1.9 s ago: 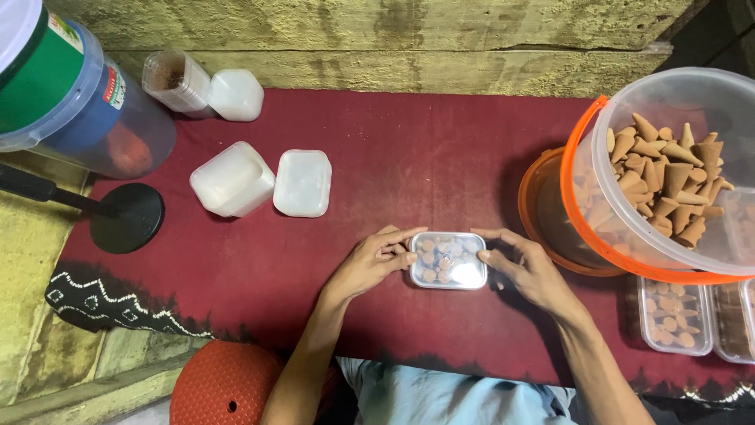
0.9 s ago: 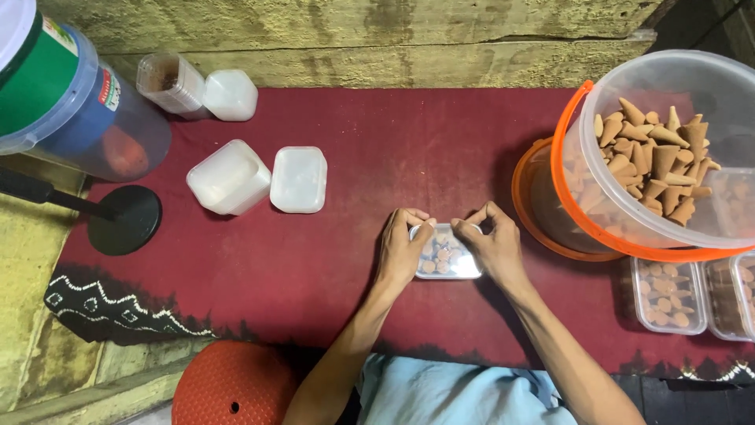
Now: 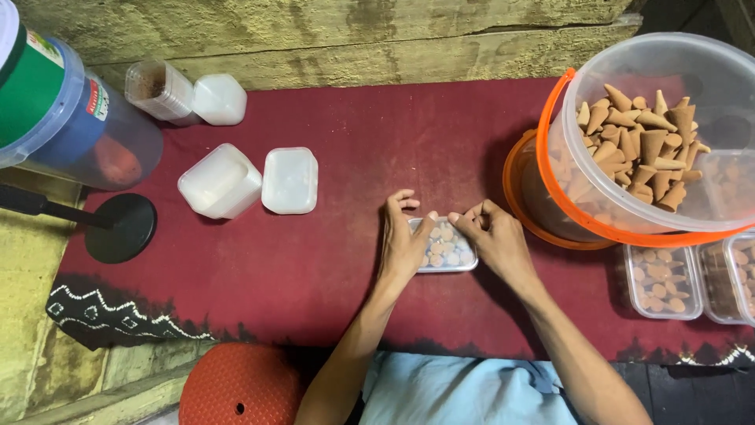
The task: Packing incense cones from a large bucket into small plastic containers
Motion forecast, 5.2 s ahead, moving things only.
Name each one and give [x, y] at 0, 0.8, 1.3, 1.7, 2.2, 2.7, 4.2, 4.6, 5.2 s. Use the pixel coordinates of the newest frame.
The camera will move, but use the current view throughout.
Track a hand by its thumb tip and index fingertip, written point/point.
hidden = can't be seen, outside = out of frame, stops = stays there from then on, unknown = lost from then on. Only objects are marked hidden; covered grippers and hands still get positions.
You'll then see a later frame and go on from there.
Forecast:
left hand: [433, 217]/[411, 195] [405, 222]/[407, 215] [410, 236]/[420, 230] [412, 241]/[428, 211] [422, 275]/[425, 213] [427, 282]/[427, 215] [434, 286]/[424, 218] [419, 265]/[424, 215] [415, 233]/[423, 223]
right hand: [453, 220]/[465, 226] [476, 225]/[469, 219] [475, 228]/[462, 242] [480, 241]/[465, 212] [483, 263]/[473, 219] [473, 278]/[470, 215] [472, 276]/[464, 212] [483, 258]/[467, 221] [475, 224]/[468, 225]

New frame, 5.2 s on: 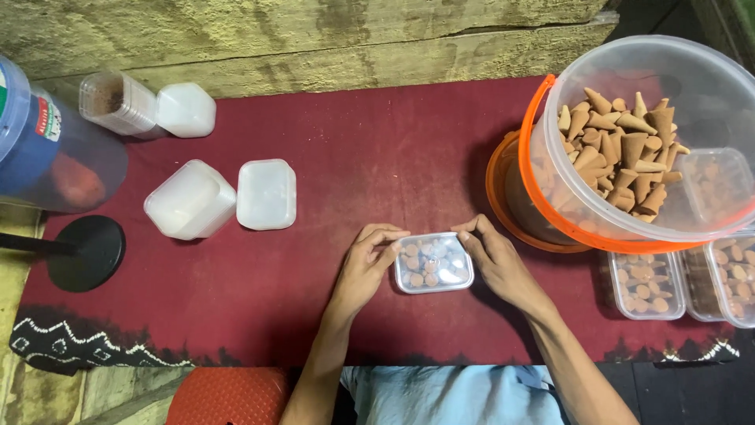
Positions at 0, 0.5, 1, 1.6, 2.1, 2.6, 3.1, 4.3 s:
left hand: [399, 244]/[407, 233] [421, 237]/[409, 242] [423, 237]/[411, 242] [401, 277]/[402, 256] [439, 291]/[414, 249] [439, 303]/[411, 237] [404, 287]/[405, 241] [427, 238]/[416, 242]
right hand: [460, 233]/[453, 233] [444, 237]/[453, 236] [442, 241]/[454, 240] [466, 278]/[467, 249] [447, 289]/[458, 239] [452, 304]/[461, 233] [475, 275]/[465, 245] [457, 242]/[458, 244]

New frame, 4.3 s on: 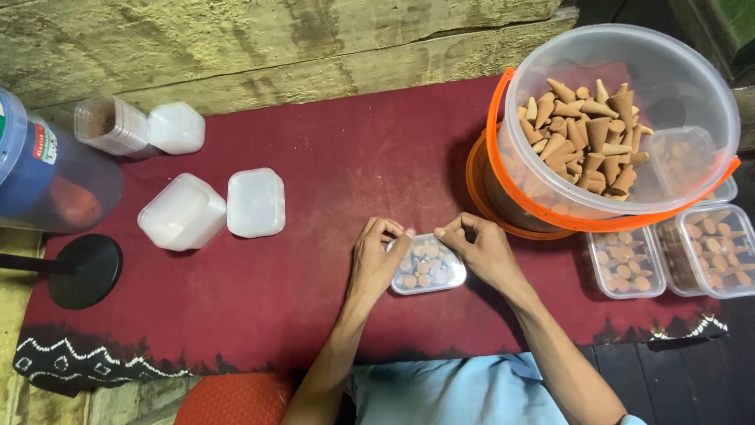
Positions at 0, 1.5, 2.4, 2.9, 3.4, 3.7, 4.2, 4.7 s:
lidded clear container of incense cones: [427, 263] [517, 260] [641, 266] [640, 256] [639, 254] [638, 254] [635, 253] [644, 250]
clear cone bucket with orange handle: [605, 130] [605, 130] [605, 130] [605, 130] [605, 130] [601, 123] [581, 112] [576, 110]
left hand: [410, 234]/[401, 238] [479, 242]/[493, 223] [604, 290]/[623, 241] [594, 286]/[612, 231] [591, 270]/[600, 227] [589, 268]/[599, 226] [561, 255]/[567, 219] [597, 275]/[615, 215]
right hand: [439, 236]/[441, 237] [553, 293]/[543, 295] [672, 306]/[648, 310] [667, 298]/[645, 301] [664, 295]/[644, 298] stops

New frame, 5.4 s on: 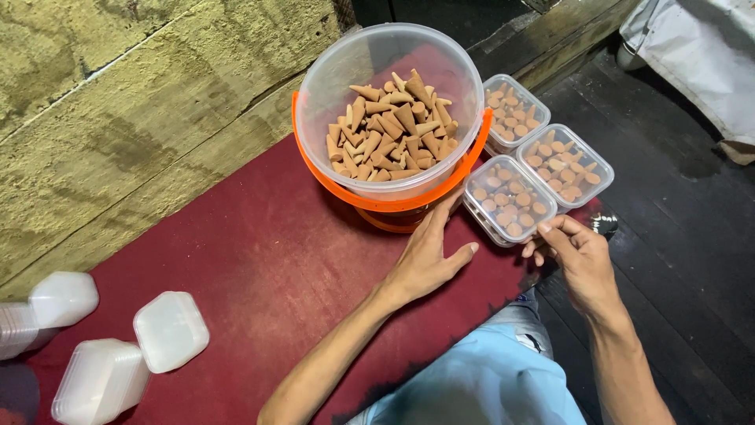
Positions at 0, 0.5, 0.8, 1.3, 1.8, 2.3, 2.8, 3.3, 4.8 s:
open clear plastic container: hidden hidden hidden hidden hidden hidden [89, 383] [83, 384] [206, 296]
left hand: [474, 248]/[463, 184] [479, 254]/[466, 182] [479, 253]/[466, 178] [465, 258]/[447, 199] [342, 302]/[325, 263] [214, 373]/[185, 361] outside outside [183, 332]/[167, 315]
right hand: [541, 225]/[530, 238] [541, 227]/[534, 235] [542, 226]/[535, 233] [525, 249]/[517, 250] [406, 284]/[395, 273] [269, 298]/[263, 290] [129, 333]/[135, 332] [107, 344]/[112, 347] [210, 270]/[200, 256]

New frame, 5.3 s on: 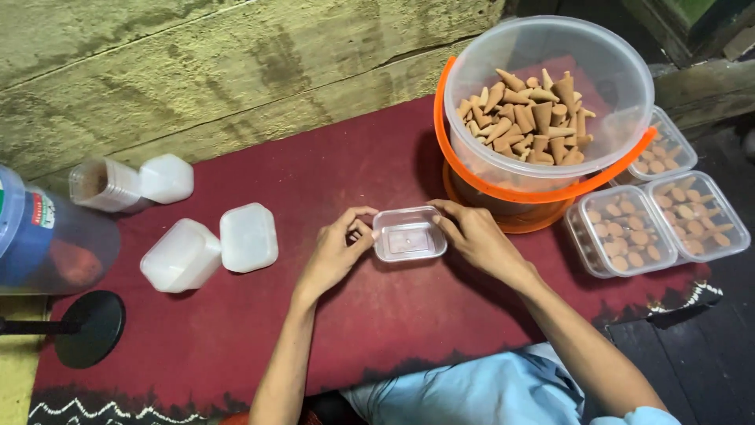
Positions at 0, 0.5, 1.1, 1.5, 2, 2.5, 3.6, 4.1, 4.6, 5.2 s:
open clear plastic container: [409, 234] [421, 243] [417, 244] [417, 246] [417, 246] [417, 246] stops
left hand: [372, 239]/[379, 212] [388, 250]/[392, 225] [383, 251]/[385, 225] [381, 244]/[387, 229] [382, 244]/[388, 229] [382, 245]/[389, 229] [490, 73]/[494, 63] [477, 86]/[480, 95] [496, 106]/[502, 82] [493, 125]/[493, 101]
right hand: [432, 216]/[425, 202] [443, 222]/[437, 209] [439, 222]/[431, 213] [442, 221]/[431, 222] [444, 221]/[432, 227] [444, 222]/[438, 236] [570, 82]/[567, 63] [517, 88]/[522, 86] [520, 93]/[523, 84] [551, 94]/[531, 69]

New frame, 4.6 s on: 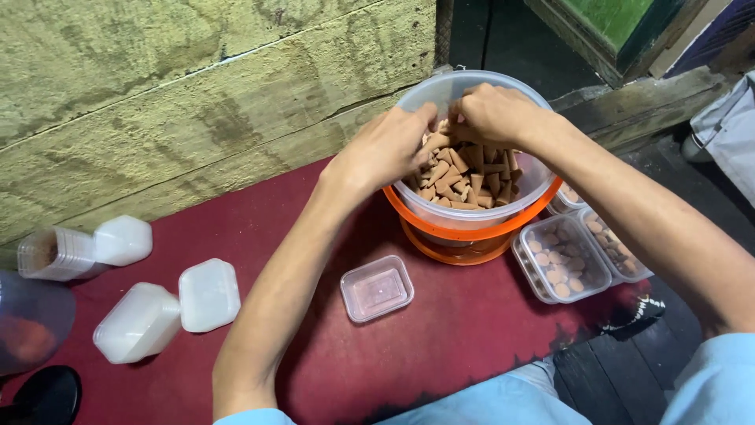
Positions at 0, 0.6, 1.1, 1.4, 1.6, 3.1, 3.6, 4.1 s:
small handful of brown incense cones: hidden [404, 167] [362, 222] [347, 270] [345, 287] hidden hidden hidden
small handful of brown incense cones: hidden [463, 138] [428, 227] [386, 269] [380, 277] hidden hidden hidden
left hand: [427, 153]/[430, 131] [418, 176]/[415, 155] [376, 239]/[374, 215] [351, 281]/[351, 270] [347, 289]/[348, 278] [356, 285]/[351, 286] stops
right hand: [458, 132]/[460, 124] [467, 145]/[447, 124] [430, 238]/[407, 208] [383, 292]/[391, 277] [378, 287]/[383, 279] [376, 277]/[374, 282] stops

